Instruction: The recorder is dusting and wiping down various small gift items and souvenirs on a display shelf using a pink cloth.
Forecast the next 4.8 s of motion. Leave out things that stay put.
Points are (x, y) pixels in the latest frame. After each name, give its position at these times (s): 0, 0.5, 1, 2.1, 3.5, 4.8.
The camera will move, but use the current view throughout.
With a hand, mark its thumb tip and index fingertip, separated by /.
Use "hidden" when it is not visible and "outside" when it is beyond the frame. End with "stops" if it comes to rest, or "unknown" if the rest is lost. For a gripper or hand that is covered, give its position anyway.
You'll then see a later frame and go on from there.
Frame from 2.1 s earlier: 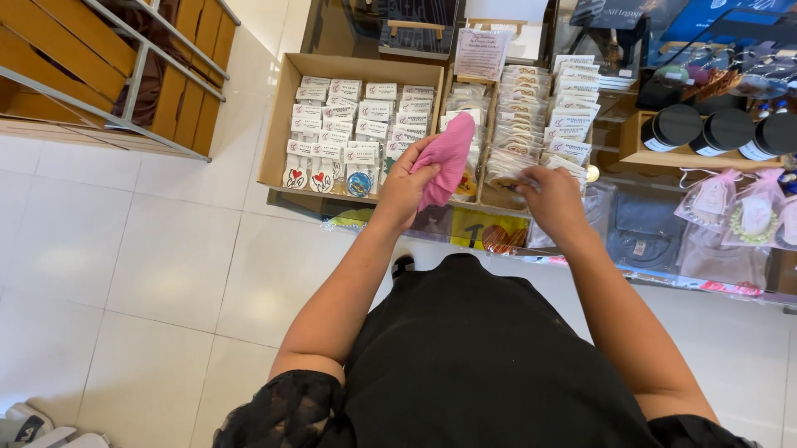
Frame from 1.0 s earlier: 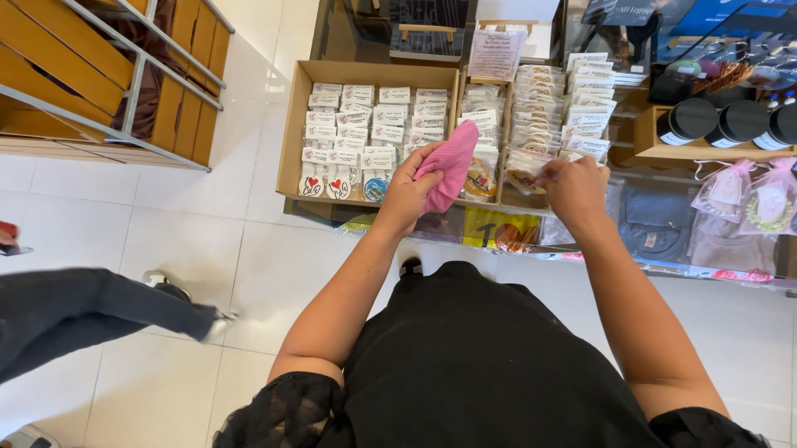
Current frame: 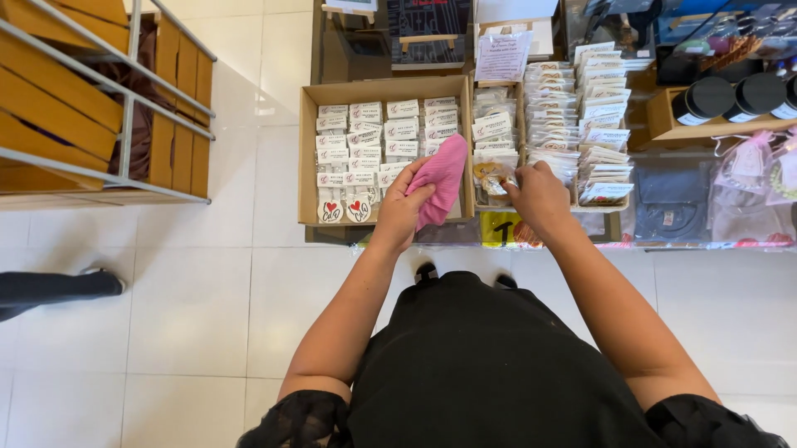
pink cloth: (441, 179) (451, 178) (466, 198) (517, 213) (478, 207) (450, 196)
packaged yellow souvenir keychain: (494, 182) (494, 184) (503, 175) (548, 232) (532, 176) hidden
left hand: (431, 187)/(432, 159) (438, 185)/(437, 157) (461, 192)/(467, 185) (515, 230)/(513, 199) (479, 218)/(470, 188) (448, 204)/(439, 177)
right hand: (505, 185)/(518, 177) (505, 177)/(513, 164) (515, 160)/(519, 159) (558, 233)/(547, 220) (543, 184)/(544, 180) (499, 171)/(501, 152)

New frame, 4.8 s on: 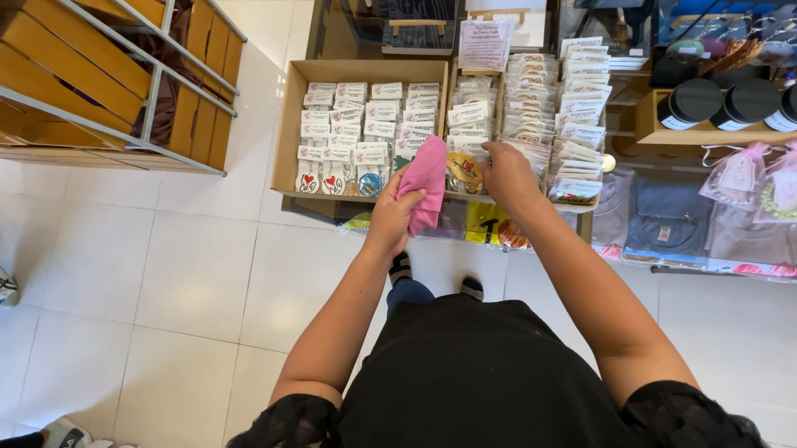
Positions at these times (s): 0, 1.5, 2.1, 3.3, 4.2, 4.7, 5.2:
pink cloth: (426, 183) (548, 238) (518, 217) (454, 191) (462, 154) (452, 153) (452, 148)
packaged yellow mango keychain: (464, 169) (559, 214) (547, 249) (513, 173) (520, 177) stops
left hand: (422, 191)/(418, 163) (513, 250)/(547, 237) (501, 233)/(514, 204) (446, 201)/(445, 172) (451, 161)/(459, 133) (441, 158)/(448, 132) (443, 151)/(453, 126)
right hand: (481, 164)/(485, 145) (588, 216)/(571, 207) (558, 253)/(550, 238) (524, 183)/(529, 173) (527, 187)/(543, 172) (533, 178)/(543, 175) (521, 175)/(526, 155)

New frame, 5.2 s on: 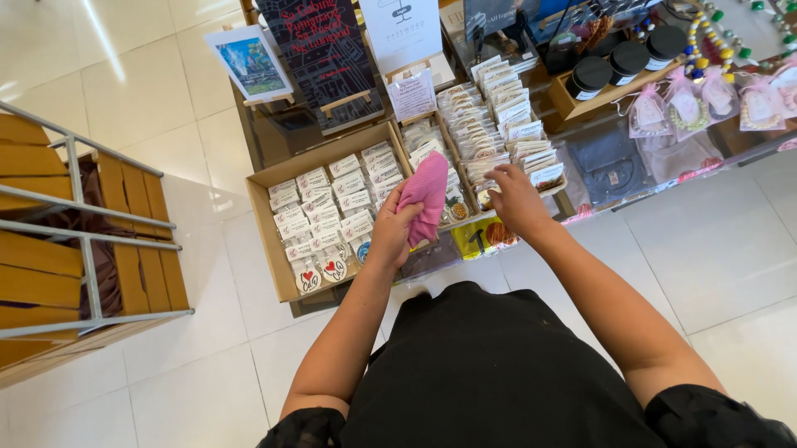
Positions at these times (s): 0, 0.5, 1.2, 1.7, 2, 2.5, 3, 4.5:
pink cloth: (426, 197) (425, 205) (473, 252) (502, 259) (498, 239) (584, 223) (632, 192) (657, 183)
left hand: (420, 203)/(417, 178) (420, 210)/(419, 185) (466, 258)/(473, 236) (493, 267)/(497, 242) (489, 261)/(492, 235) (575, 232)/(579, 213) (620, 203)/(629, 180) (659, 196)/(648, 175)
right hand: (490, 194)/(487, 176) (515, 200)/(509, 190) (486, 255)/(501, 217) (506, 258)/(510, 228) (577, 256)/(575, 240) (643, 271)/(628, 259) (642, 204)/(627, 193) (670, 176)/(663, 171)

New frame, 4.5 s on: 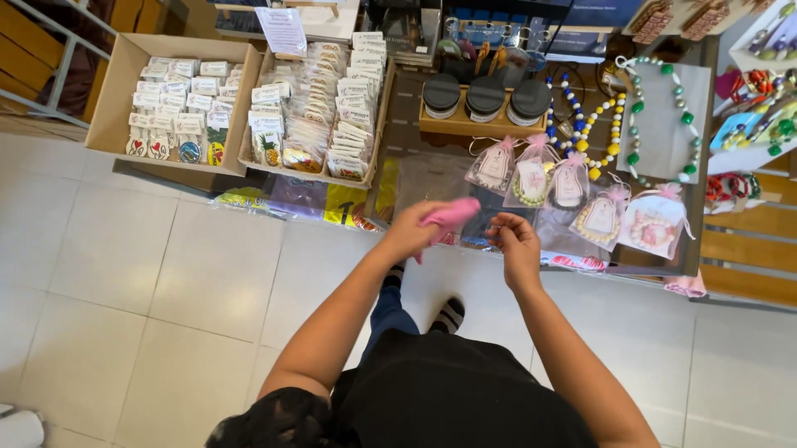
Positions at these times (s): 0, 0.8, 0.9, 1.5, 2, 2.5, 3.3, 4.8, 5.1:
pink cloth: (450, 218) (402, 122) (404, 110) (411, 86) (405, 142) (448, 167) (451, 208) (634, 284) (662, 280)
left hand: (437, 229)/(452, 207) (405, 159)/(408, 131) (408, 145)/(411, 120) (414, 121)/(422, 90) (415, 184)/(417, 153) (441, 204)/(453, 179) (432, 234)/(452, 221) (601, 293)/(631, 289) (635, 295)/(663, 290)
right hand: (503, 225)/(499, 217) (455, 207)/(449, 199) (454, 201)/(448, 193) (454, 195)/(449, 191) (460, 208)/(459, 195) (477, 228)/(475, 216) (493, 240)/(496, 231) (633, 296)/(624, 289) (671, 296)/(662, 287)

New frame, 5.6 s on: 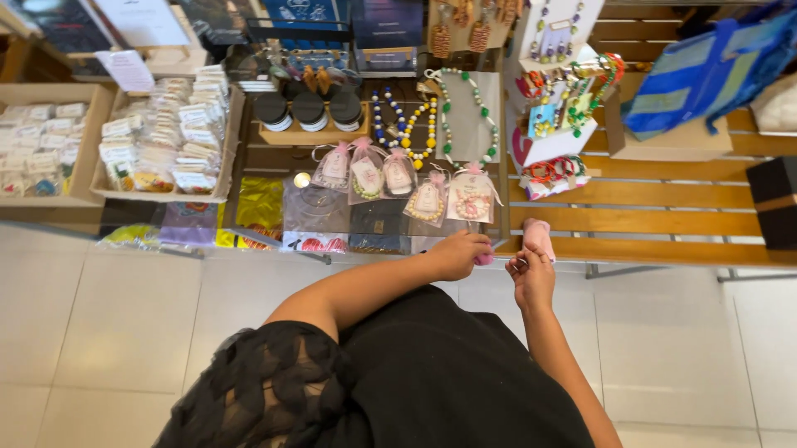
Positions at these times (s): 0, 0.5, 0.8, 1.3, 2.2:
pink cloth: (483, 255) (382, 223) (333, 223) (282, 238) (258, 243)
pink organza pouch with pale bracelet: (333, 167) (333, 167) (336, 160) (297, 170) (273, 175)
pink organza pouch with green bracelet: (365, 174) (365, 174) (365, 174) (351, 174) (317, 177)
left hand: (466, 260)/(490, 255) (388, 204)/(395, 201) (345, 190)/(347, 166) (290, 209)/(301, 177) (272, 216)/(277, 182)
right hand: (528, 250)/(527, 243) (447, 211)/(441, 199) (383, 194)/(378, 188) (332, 206)/(335, 189) (308, 208)/(307, 198)

